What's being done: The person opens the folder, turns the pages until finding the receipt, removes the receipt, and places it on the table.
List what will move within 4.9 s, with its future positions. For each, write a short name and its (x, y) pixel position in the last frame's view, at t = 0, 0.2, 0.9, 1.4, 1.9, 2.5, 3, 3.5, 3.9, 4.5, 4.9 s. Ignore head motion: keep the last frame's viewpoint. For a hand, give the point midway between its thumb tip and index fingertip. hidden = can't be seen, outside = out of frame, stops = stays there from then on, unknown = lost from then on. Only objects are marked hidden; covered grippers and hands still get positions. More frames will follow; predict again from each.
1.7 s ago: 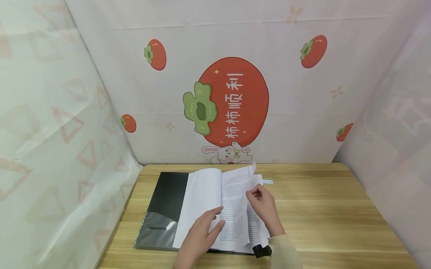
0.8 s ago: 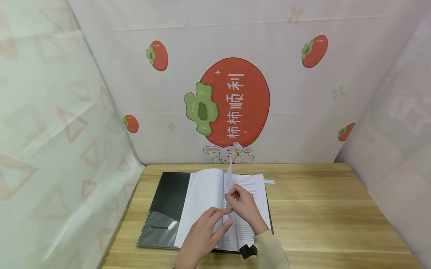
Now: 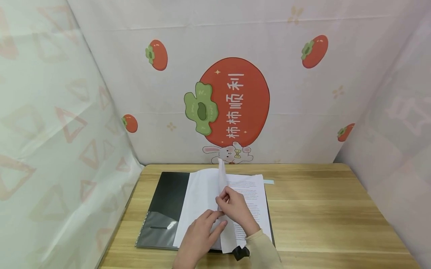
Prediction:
white page with small print: (224, 206) (222, 207) (220, 208) (217, 210) (211, 209) (204, 209) stops
left hand: (226, 221) (221, 224) (220, 225) (213, 224) (204, 222) (194, 221) (188, 222) (186, 224) stops
right hand: (219, 201) (215, 203) (213, 204) (235, 199) (261, 197) (266, 201) (267, 202) (267, 202) (267, 204) stops

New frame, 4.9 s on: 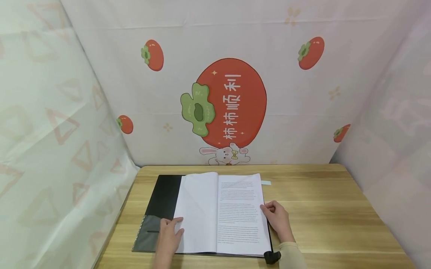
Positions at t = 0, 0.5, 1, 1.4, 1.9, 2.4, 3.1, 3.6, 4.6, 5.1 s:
white page with small print: (241, 213) (241, 213) (241, 213) (241, 213) (241, 213) (240, 213) (236, 213) (232, 211) stops
left hand: (181, 227) (182, 228) (182, 228) (183, 228) (183, 228) (182, 228) (183, 228) (196, 222) (230, 230) (230, 230)
right hand: (265, 208) (264, 208) (264, 208) (265, 209) (265, 208) (263, 207) (249, 203) (239, 200) (225, 201) (221, 203)

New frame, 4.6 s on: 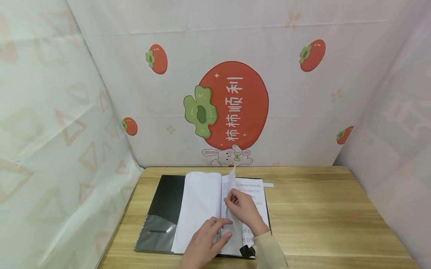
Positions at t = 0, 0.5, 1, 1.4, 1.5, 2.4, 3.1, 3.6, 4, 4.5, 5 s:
white page with small print: (231, 211) (230, 210) (227, 211) (227, 211) (227, 211) (215, 210) (204, 211) (201, 212) stops
white page with large print: (249, 226) (249, 226) (249, 226) (249, 226) (249, 226) (249, 226) (249, 226) (249, 226) (249, 226) (241, 210) (236, 208)
left hand: (232, 231) (231, 231) (230, 231) (228, 232) (227, 231) (211, 229) (198, 230) (191, 231) (188, 231) (184, 230) (184, 231)
right hand: (227, 202) (223, 204) (219, 205) (218, 206) (220, 205) (265, 205) (266, 207) stops

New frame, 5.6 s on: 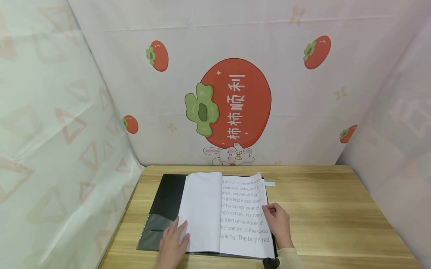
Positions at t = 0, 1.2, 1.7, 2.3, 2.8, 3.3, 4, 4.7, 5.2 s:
white page with large print: (244, 214) (240, 214) (235, 212) (228, 212) (224, 212) (221, 213) (216, 213) (208, 212) (205, 212)
pink paper receipt: hidden hidden (251, 224) (251, 224) (251, 224) (251, 224) (251, 224) (251, 224) (242, 224)
left hand: (187, 231) (219, 227) (244, 240) (240, 240) (238, 239) (235, 241) (220, 236) (204, 234) (197, 233)
right hand: (266, 209) (245, 207) (233, 209) (221, 212) (218, 214) (224, 212) (242, 209) (262, 214) (262, 217)

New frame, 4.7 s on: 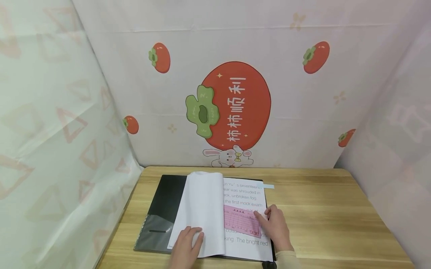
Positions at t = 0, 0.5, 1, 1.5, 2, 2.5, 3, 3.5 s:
pink paper receipt: (242, 221) (241, 221) (243, 219) (245, 218) (247, 216) (250, 209) (258, 212) (285, 212)
left hand: (203, 235) (196, 234) (190, 232) stops
right hand: (261, 215) (261, 219) (263, 218) (265, 217) (266, 217) (270, 214) (278, 207) (303, 208)

